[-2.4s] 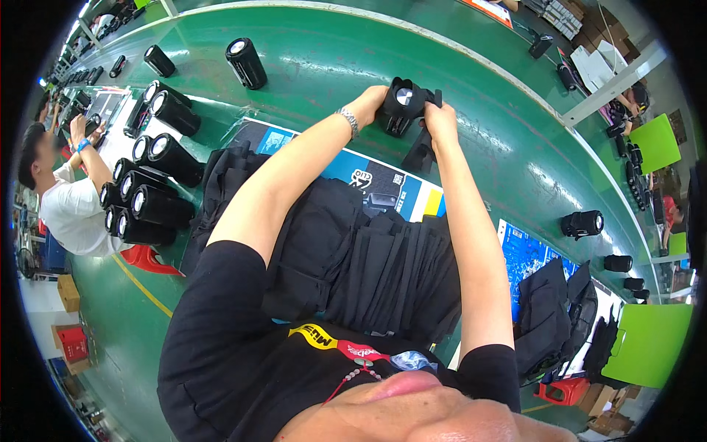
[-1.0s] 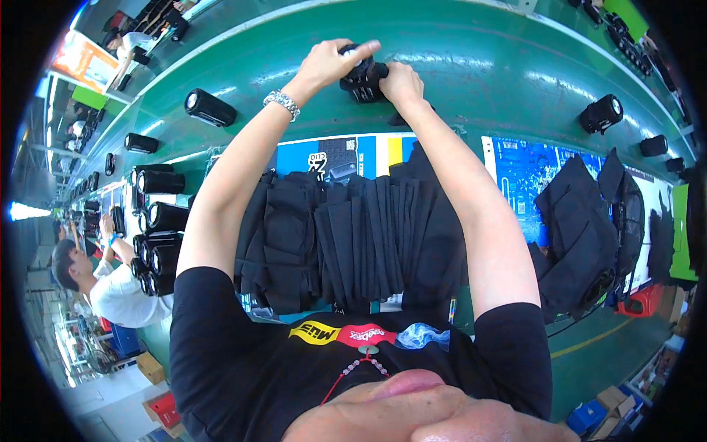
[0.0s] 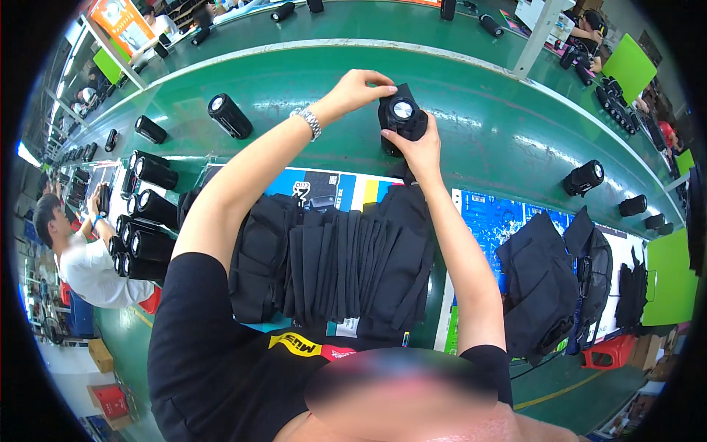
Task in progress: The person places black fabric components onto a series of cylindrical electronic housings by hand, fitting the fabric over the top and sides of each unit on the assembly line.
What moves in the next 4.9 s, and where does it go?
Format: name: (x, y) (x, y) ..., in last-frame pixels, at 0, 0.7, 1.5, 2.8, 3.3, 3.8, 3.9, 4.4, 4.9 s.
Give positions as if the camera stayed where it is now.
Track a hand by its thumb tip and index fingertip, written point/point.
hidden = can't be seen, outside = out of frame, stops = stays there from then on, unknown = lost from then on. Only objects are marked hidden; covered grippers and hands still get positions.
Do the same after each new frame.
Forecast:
black cylindrical speaker housing: (401, 119) (415, 131) (431, 137) (444, 148) stops
black fabric sleeve: (402, 104) (422, 116) (431, 143) (443, 151) stops
black fabric sleeve: hidden hidden hidden (344, 119) (325, 153) (309, 135) (305, 122) (319, 99) (333, 108)
black fabric sleeve: (408, 171) (440, 161) (451, 109) (385, 173) (351, 118) (347, 124) (338, 111) (347, 106) (360, 104)
left hand: (395, 89)/(391, 85) (424, 100)/(417, 95) (409, 103)/(430, 115) (314, 115)/(334, 116) (310, 121)/(321, 123) (286, 136)/(294, 131) (286, 119)/(292, 115) (298, 96)/(302, 98) (329, 80)/(337, 89)
right hand: (386, 132)/(417, 112) (414, 135)/(428, 119) (439, 107)/(438, 109) (392, 118)/(375, 118) (336, 124)/(343, 107) (335, 120)/(333, 111) (328, 107)/(329, 97) (327, 83)/(326, 86) (344, 91)/(352, 92)

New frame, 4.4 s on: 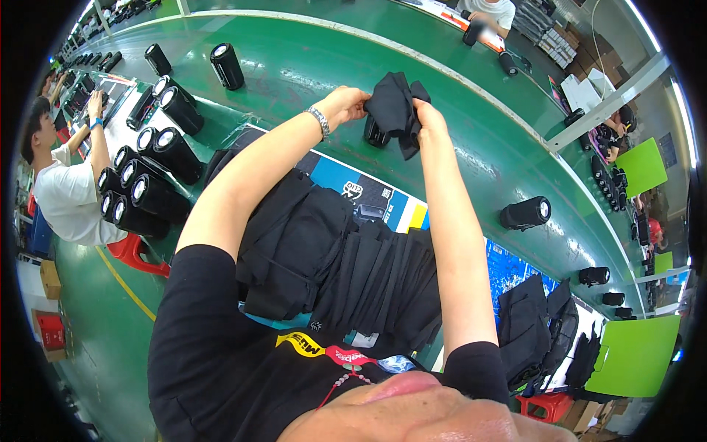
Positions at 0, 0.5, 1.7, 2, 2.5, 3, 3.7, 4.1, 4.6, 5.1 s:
black cylindrical speaker housing: (377, 130) (377, 130) (377, 130) (377, 130) (377, 130) (377, 130) (377, 130) (377, 130) (377, 130) (503, 176)
black fabric sleeve: (390, 104) (401, 120) (425, 132) (417, 138) (450, 131) (460, 141) (486, 153) (483, 143) (489, 149) (490, 152)
black fabric sleeve: (414, 124) (427, 127) (436, 167) (441, 151) (458, 169) (471, 172) (491, 188) (484, 184) (502, 175) (496, 194)
left hand: (371, 92)/(373, 95) (412, 93)/(413, 104) (421, 103)/(427, 103) (400, 119)/(408, 121) (447, 107)/(451, 115) (443, 117)/(445, 117) (479, 135)/(473, 137) (474, 120)/(481, 127) (485, 129)/(486, 134) (474, 145)/(475, 156)
right hand: (406, 93)/(401, 95) (419, 109)/(423, 112) (441, 140)/(437, 134) (437, 139)/(437, 128) (468, 145)/(462, 136) (473, 148)/(472, 142) (501, 167)/(497, 160) (494, 154)/(489, 148) (506, 162)/(502, 159) (502, 162)/(495, 165)

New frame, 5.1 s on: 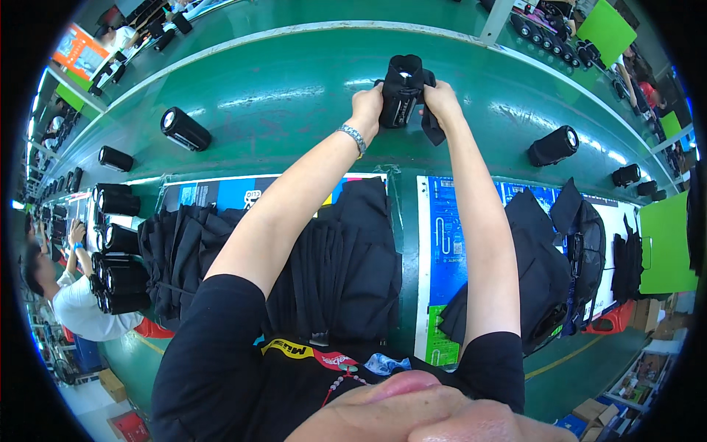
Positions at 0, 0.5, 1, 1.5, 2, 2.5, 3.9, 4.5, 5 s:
black cylindrical speaker housing: (400, 97) (399, 92) (438, 96) (415, 107) (503, 154) stops
black fabric sleeve: (402, 77) (401, 73) (439, 75) (405, 81) (388, 47) (408, 139) (451, 167) (495, 186) (491, 143)
black fabric sleeve: (432, 119) (424, 120) (432, 148) (453, 137) (480, 124) (481, 247) (410, 326) stops
left hand: (379, 80)/(388, 90) (372, 60)/(374, 70) (436, 65)/(437, 65) (393, 61)/(408, 74) (351, 11)/(385, 23) (356, 28)/(428, 44) (446, 136)/(448, 140) (497, 146)/(510, 155) (478, 125)/(480, 127)
right hand: (420, 81)/(416, 89) (420, 82)/(415, 88) (423, 110)/(438, 93) (398, 116)/(416, 96) (485, 110)/(472, 110) (478, 262)/(458, 220) (461, 195)/(469, 160) (520, 162)/(512, 126) (521, 119)/(512, 120)

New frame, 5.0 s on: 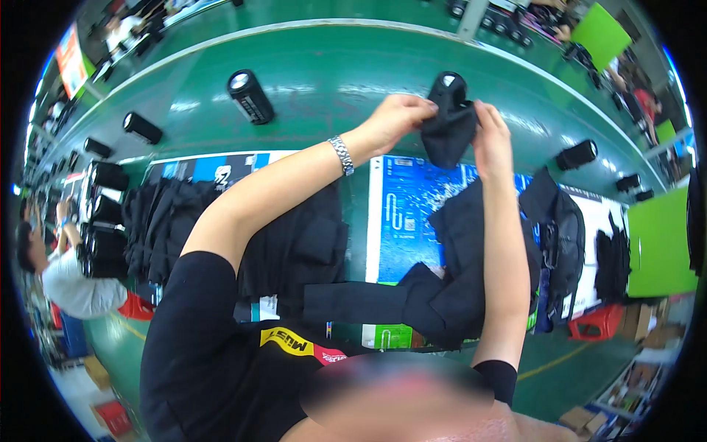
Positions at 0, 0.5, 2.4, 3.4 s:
black cylindrical speaker housing: (446, 88) (446, 88) (421, 102) (472, 116)
black fabric sleeve: (449, 127) (464, 97) (421, 101) (487, 101)
left hand: (433, 109)/(438, 112) (451, 74)/(452, 80) (410, 61)/(418, 67) (496, 92)/(496, 88)
right hand: (480, 103)/(472, 105) (485, 78)/(476, 86) (460, 102)/(438, 114) (467, 95)/(485, 98)

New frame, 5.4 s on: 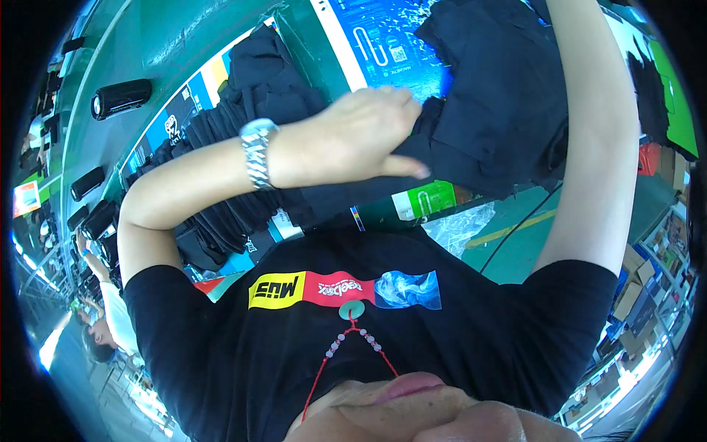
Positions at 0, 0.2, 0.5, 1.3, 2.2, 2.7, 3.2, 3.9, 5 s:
black fabric sleeve: (359, 190) (395, 168) (336, 55) outside outside outside outside outside outside
left hand: (419, 154)/(407, 121) (427, 147)/(414, 124) outside outside outside outside outside outside outside

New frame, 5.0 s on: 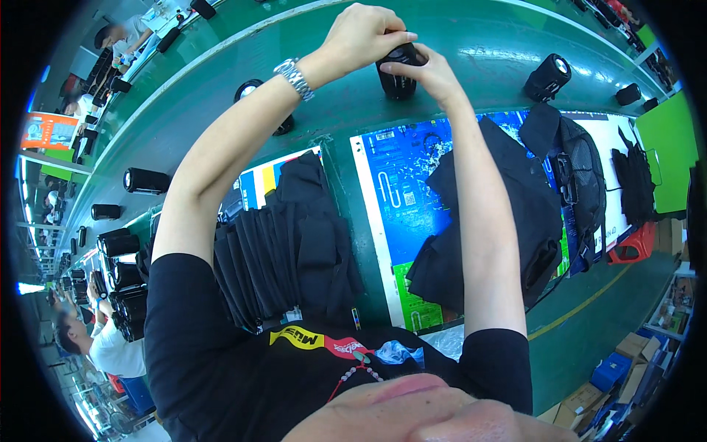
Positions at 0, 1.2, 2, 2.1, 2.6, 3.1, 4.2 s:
black cylindrical speaker housing: (400, 73) (434, 62) (292, 108) stops
black fabric sleeve: (404, 57) (433, 68) (295, 112) stops
black fabric sleeve: hidden hidden (328, 250) (328, 250) (328, 240) (335, 254) (389, 147)
small black fabric piece: (539, 129) (539, 129) (527, 140) (506, 194) hidden hidden hidden
left hand: (409, 36)/(396, 30) (406, 24)/(426, 39) (340, 121)/(353, 113) (305, 153)/(311, 136) (319, 206)/(314, 197) (323, 236)/(328, 217) (375, 131)/(381, 127)
right hand: (385, 69)/(400, 51) (455, 44)/(451, 51) (541, 130)/(532, 122) (505, 189)/(497, 183) (338, 230)/(349, 210) (347, 180)/(335, 187) (421, 98)/(398, 98)

